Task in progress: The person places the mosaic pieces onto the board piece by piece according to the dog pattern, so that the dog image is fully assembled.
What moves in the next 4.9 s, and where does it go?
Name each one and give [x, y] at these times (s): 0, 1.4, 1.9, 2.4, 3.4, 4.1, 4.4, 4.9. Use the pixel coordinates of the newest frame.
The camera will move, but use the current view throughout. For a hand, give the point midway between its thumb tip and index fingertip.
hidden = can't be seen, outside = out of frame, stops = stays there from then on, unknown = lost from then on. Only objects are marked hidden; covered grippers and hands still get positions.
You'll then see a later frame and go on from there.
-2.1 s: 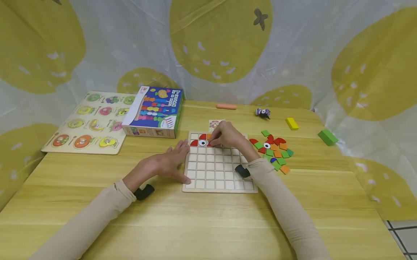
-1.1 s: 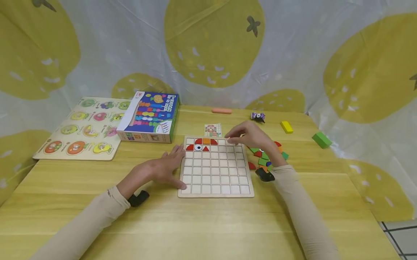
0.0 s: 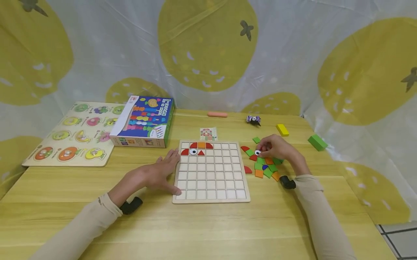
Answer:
white eye mosaic piece: [258, 152] [217, 150] [208, 152] stops
right hand: [254, 154] [213, 147] [206, 150] [207, 151] [250, 138] [258, 144] stops

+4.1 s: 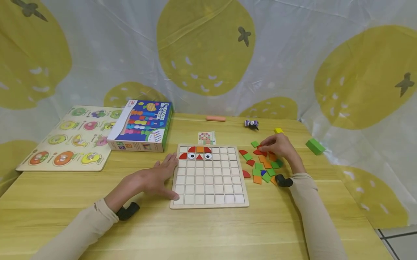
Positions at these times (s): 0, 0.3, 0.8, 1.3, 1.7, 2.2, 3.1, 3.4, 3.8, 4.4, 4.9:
red quarter-circle mosaic piece: [259, 147] [259, 148] [259, 148] [242, 144] [220, 151] [216, 156] stops
right hand: [257, 148] [256, 148] [256, 147] [239, 143] [216, 149] [212, 154] [213, 152] [234, 141] [250, 145] stops

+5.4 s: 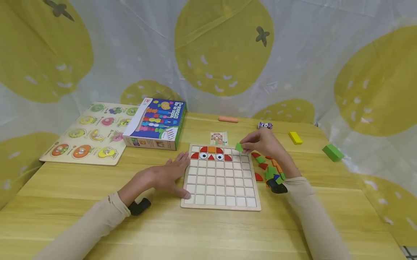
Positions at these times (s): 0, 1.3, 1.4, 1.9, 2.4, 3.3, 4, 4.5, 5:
green square mosaic piece: [239, 147] [193, 162] stops
red quarter-circle mosaic piece: [255, 155] [255, 155] [255, 155] [255, 155] [255, 155] [255, 154] [240, 153] [215, 157] [202, 163]
right hand: [238, 145] [191, 161] [191, 161] [202, 155] [251, 153] [252, 157] [237, 156] [210, 156] [198, 161]

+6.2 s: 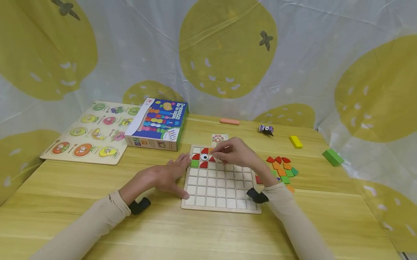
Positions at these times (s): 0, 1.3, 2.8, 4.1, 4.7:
red quarter-circle mosaic piece: [270, 160] [269, 160] [225, 164] [220, 166] [221, 167]
right hand: [209, 157] [264, 160] [221, 162] [219, 168] [254, 156]

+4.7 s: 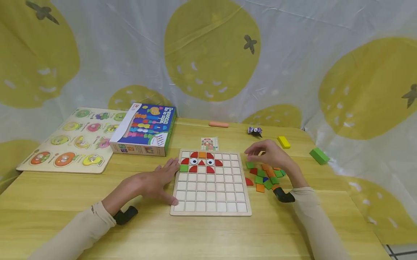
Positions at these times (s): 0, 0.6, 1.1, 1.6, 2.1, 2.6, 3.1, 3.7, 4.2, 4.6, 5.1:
green square mosaic piece: [251, 165] [250, 165] [250, 165] [244, 164] [223, 168] [219, 169] stops
red quarter-circle mosaic piece: [266, 161] [266, 161] [266, 161] [266, 161] [266, 161] [266, 161] [266, 161] [266, 161] [266, 160] [266, 159] [248, 154]
right hand: [243, 158] [247, 166] [248, 167] [242, 163] [221, 164] [217, 168] [217, 169] [257, 156] [261, 161] [262, 161] [244, 153]

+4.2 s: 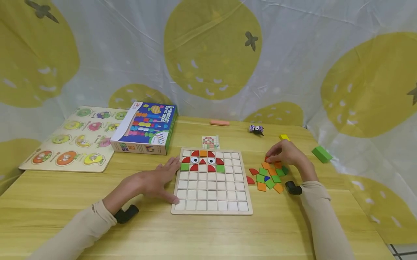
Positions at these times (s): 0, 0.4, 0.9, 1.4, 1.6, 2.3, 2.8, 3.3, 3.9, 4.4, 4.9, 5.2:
red quarter-circle mosaic piece: [267, 159] [268, 158] [249, 152] [207, 166] [195, 168] [183, 173] stops
red quarter-circle mosaic piece: [276, 159] [276, 159] [276, 159] [276, 159] [276, 159] [276, 159] [276, 159] [276, 159] [277, 158] [277, 157] [277, 157] [268, 152]
right hand: [262, 159] [263, 160] [246, 152] [205, 164] [194, 167] [181, 172] [181, 174] [213, 166] [270, 159] [275, 159] [275, 160] [267, 158]

